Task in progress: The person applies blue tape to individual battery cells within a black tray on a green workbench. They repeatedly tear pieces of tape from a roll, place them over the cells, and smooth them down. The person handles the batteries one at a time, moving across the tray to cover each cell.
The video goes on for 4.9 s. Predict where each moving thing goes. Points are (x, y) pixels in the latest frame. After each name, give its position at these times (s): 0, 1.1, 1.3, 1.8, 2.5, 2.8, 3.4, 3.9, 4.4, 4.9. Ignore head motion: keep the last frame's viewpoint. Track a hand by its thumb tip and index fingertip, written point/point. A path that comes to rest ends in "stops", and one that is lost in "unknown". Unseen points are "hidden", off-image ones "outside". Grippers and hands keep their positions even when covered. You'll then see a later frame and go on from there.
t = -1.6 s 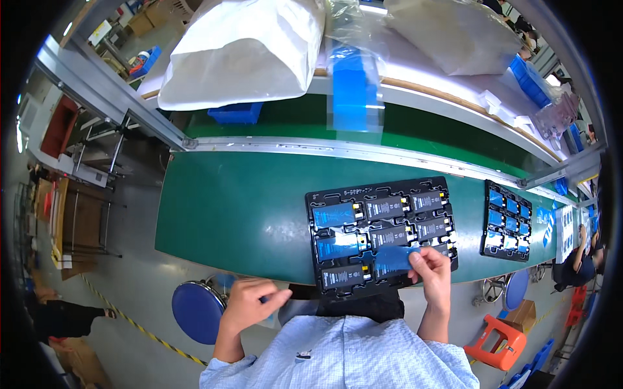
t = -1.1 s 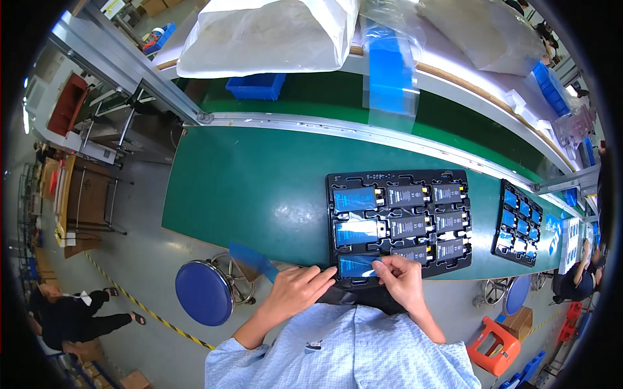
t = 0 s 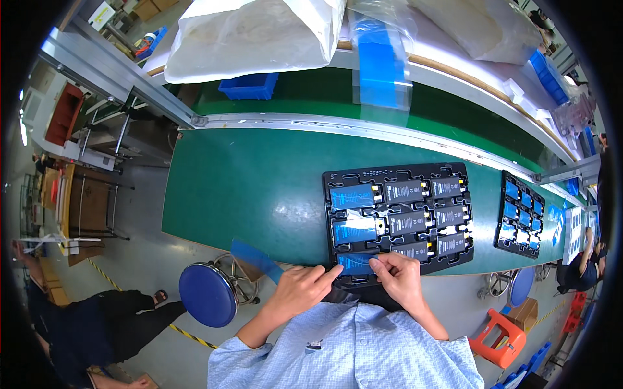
blue tape piece: hidden hidden (377, 286) (380, 282) (409, 253) (409, 254) (412, 254) (412, 253) (418, 255) (418, 255)
blue tape piece: hidden hidden hidden hidden hidden hidden hidden hidden (383, 300) (377, 275)
clear tape backing strip: (259, 262) (358, 293) (376, 291) (361, 287) (347, 287) (347, 286) (347, 283) (345, 281) (378, 300) (371, 283)
left hand: (328, 281)/(338, 267) (334, 279)/(343, 276) (354, 272)/(367, 265) (371, 276)/(366, 269) (373, 280)/(374, 267) (377, 278)/(377, 266) (381, 276)/(386, 261) (381, 275)/(384, 262) (378, 298)/(388, 287) (381, 260)/(391, 246)
right hand: (372, 262)/(375, 262) (406, 310)/(398, 314) (375, 284)/(372, 271) (380, 283)/(380, 274) (420, 251)/(419, 252) (418, 253)/(418, 253) (417, 253)/(418, 253) (414, 254)/(422, 249) (399, 304)/(401, 300) (385, 279)/(389, 271)

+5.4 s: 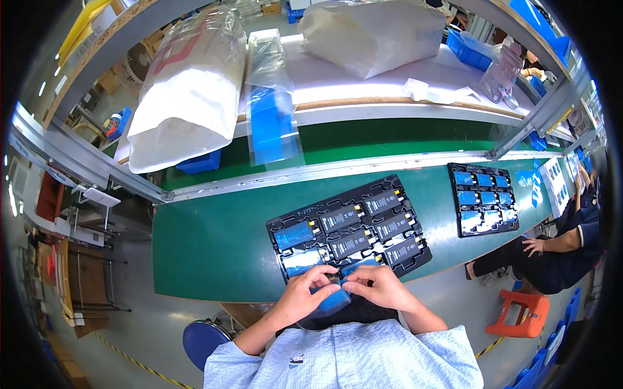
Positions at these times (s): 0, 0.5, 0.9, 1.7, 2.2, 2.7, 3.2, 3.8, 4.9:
blue tape piece: (334, 296) (358, 242) (348, 247) stops
blue tape piece: hidden hidden hidden hidden hidden hidden (335, 265) (331, 276) (341, 305)
clear tape backing strip: (329, 303) (317, 303) (323, 299) (328, 296) (333, 310) (330, 293) (326, 275) (326, 287) (332, 311)
left hand: (333, 286)/(334, 272) (318, 287)/(316, 281) (331, 274)/(328, 263) (333, 270)/(334, 258) (351, 299)/(345, 293) (371, 351)/(358, 333) (316, 263)/(317, 247) (334, 274)/(330, 254) (329, 297)/(340, 298)
right hand: (346, 288)/(347, 282) (375, 235)/(375, 240) (362, 240)/(365, 242) (361, 239)/(365, 239) (352, 264)/(352, 258) (337, 316)/(321, 309) (352, 257)/(350, 258) (346, 269)/(346, 269) (354, 297)/(349, 293)

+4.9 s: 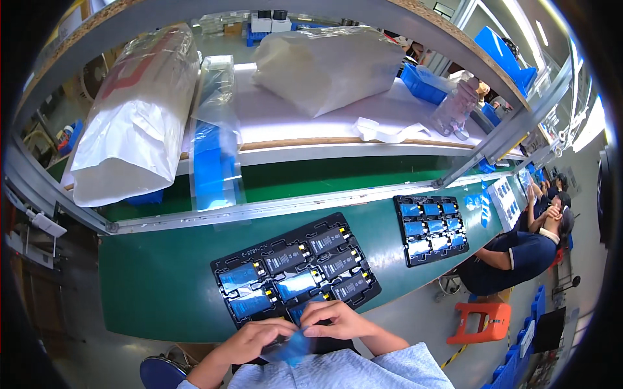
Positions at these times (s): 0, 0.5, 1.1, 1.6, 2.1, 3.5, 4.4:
blue tape piece: (295, 345) (324, 276) (286, 257) stops
clear tape backing strip: (287, 350) (258, 319) (278, 312) (277, 310) (277, 310) (219, 349) hidden
left hand: (282, 337)/(293, 337) (216, 314)/(209, 310) (264, 289)/(265, 278) (266, 288)/(266, 276) (267, 289)/(268, 271) (214, 357)/(214, 356) (164, 330)/(152, 331)
right hand: (307, 335)/(302, 330) (341, 276)/(341, 278) (302, 251)/(304, 254) (300, 252)/(303, 255) (299, 253)/(302, 255) (289, 275)/(292, 276) (258, 222)/(252, 226)

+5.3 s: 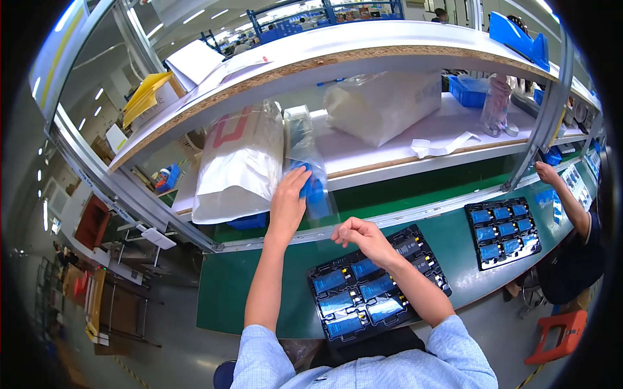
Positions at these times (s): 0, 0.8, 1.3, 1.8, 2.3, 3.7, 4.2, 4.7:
blue tape piece: hidden hidden hidden hidden (371, 299) (368, 323) (410, 247) (404, 248)
clear tape backing strip: (319, 209) (344, 271) (376, 293) (375, 277) (370, 299) (362, 335) (380, 305) (385, 303)
left hand: (301, 195)/(308, 173) (311, 179)/(307, 165) (322, 205)/(312, 187) (369, 286)/(368, 280) (342, 283)/(345, 283) (370, 322)/(363, 325) (372, 297)/(368, 297) (390, 276)/(387, 266)
right hand: (342, 230)/(337, 237) (408, 355)/(410, 350) (426, 267)/(429, 271) (423, 242)/(409, 235) (381, 306)/(379, 301) (380, 324)/(377, 324) (426, 244)/(426, 248) (415, 246)/(416, 248)

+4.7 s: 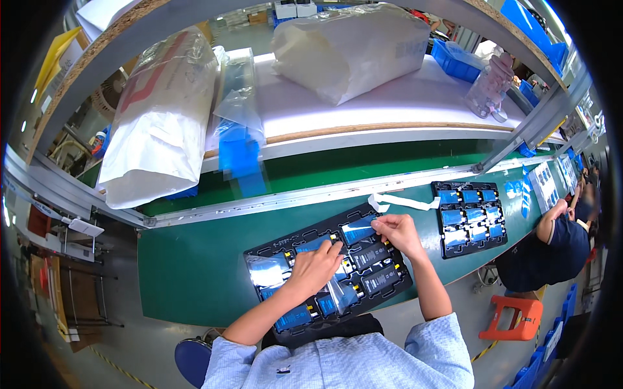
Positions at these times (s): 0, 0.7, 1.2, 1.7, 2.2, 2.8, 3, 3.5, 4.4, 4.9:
clear tape backing strip: (337, 291) (338, 291) (340, 291) (338, 289) (334, 287) (266, 319) (228, 304) hidden hidden hidden
white paper strip: (401, 201) (401, 201) (401, 201) (401, 201) (403, 199) (282, 298) (207, 314) hidden hidden hidden
left hand: (342, 259)/(339, 246) (342, 258)/(338, 244) (339, 257)/(344, 239) (339, 259)/(344, 239) (330, 252)/(329, 229) (262, 303)/(265, 295) (200, 320)/(203, 315) (233, 328)/(240, 325) (190, 262)/(178, 258) (244, 157)/(244, 132)
right hand: (373, 224)/(373, 225) (372, 224)/(372, 225) (370, 225)/(372, 226) (371, 224)/(377, 222) (402, 198)/(400, 194) (295, 311)/(291, 302) (331, 295)/(329, 296) (358, 275)/(358, 273) (264, 173)/(262, 177) (265, 173)/(266, 184)

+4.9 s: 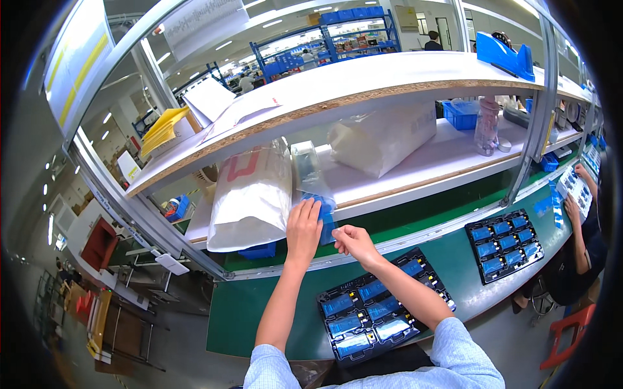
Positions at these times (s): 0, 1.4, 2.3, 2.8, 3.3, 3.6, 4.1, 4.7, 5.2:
blue tape piece: hidden hidden hidden hidden (383, 321) (382, 323) (379, 334) (390, 342) (389, 344)
clear tape backing strip: (326, 226) (376, 335) (361, 306) (359, 323) (370, 323) (369, 324) (360, 336) (376, 340) (373, 325)
left hand: (317, 221)/(317, 203) (399, 312)/(411, 304) (351, 326)/(355, 315) (358, 333)/(359, 328) (357, 330)/(357, 314) (353, 328)/(354, 309) (376, 339)/(375, 331) (385, 348)/(384, 345) (368, 316)/(372, 319)
right hand: (333, 231)/(334, 240) (421, 335)/(430, 328) (401, 295)/(393, 312) (396, 313)/(392, 317) (396, 312)/(392, 316) (393, 319)/(390, 323) (386, 335)/(385, 333) (397, 346)/(395, 340) (410, 349)/(407, 345)

